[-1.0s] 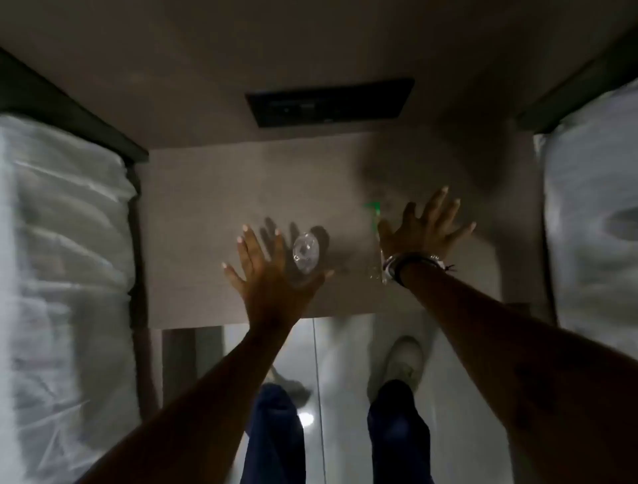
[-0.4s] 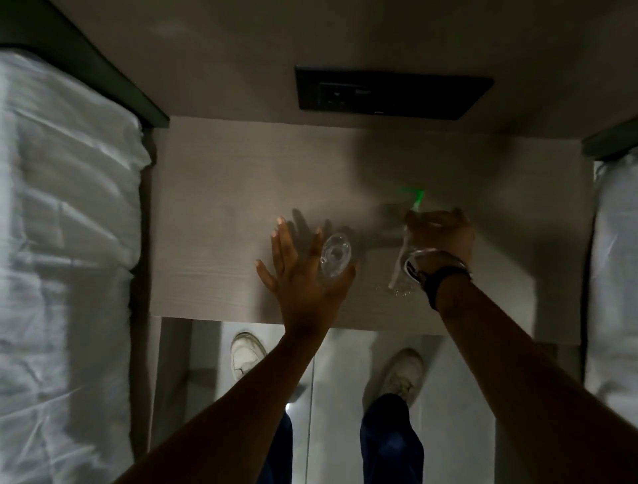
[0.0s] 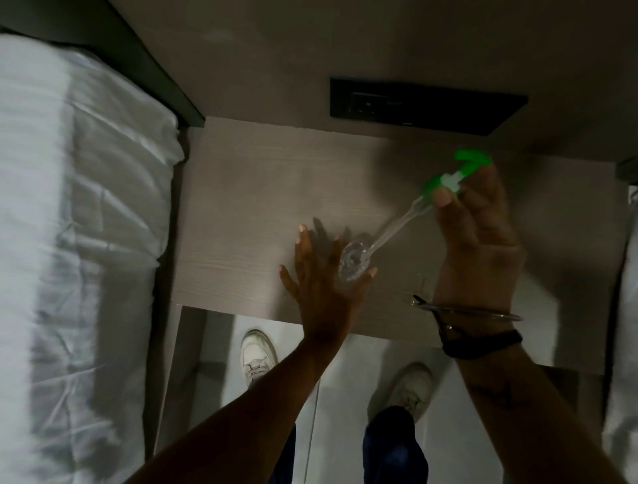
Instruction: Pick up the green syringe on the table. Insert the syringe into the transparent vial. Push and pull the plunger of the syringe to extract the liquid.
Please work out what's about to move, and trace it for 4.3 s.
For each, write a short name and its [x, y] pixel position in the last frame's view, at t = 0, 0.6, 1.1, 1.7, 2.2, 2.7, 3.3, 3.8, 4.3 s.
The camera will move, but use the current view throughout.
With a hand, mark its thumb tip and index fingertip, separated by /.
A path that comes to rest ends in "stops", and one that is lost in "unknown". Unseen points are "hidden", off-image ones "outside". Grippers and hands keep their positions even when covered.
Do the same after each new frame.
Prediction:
green pump syringe with clear tube: [444, 186] [355, 260] [358, 258] [362, 262] [358, 261] [360, 263] [354, 256] [360, 251] [358, 263]
small transparent vial: [354, 260] [344, 271] [348, 270] [346, 275] [349, 267] [347, 271] [343, 272] [345, 265] [347, 261]
left hand: [373, 271]/[339, 234] [366, 278]/[335, 233] [368, 277]/[342, 242] [364, 272]/[339, 235] [362, 270]/[341, 242] [364, 270]/[345, 245] [364, 274]/[345, 250] [364, 270]/[352, 238] [352, 283]/[358, 239]
right hand: [436, 193]/[447, 175] [350, 268]/[361, 252] [339, 274]/[365, 241] [344, 270]/[363, 232] [329, 275]/[368, 227] [341, 272]/[352, 238] [337, 268]/[361, 236] [348, 264]/[362, 253] [364, 267]/[365, 244]

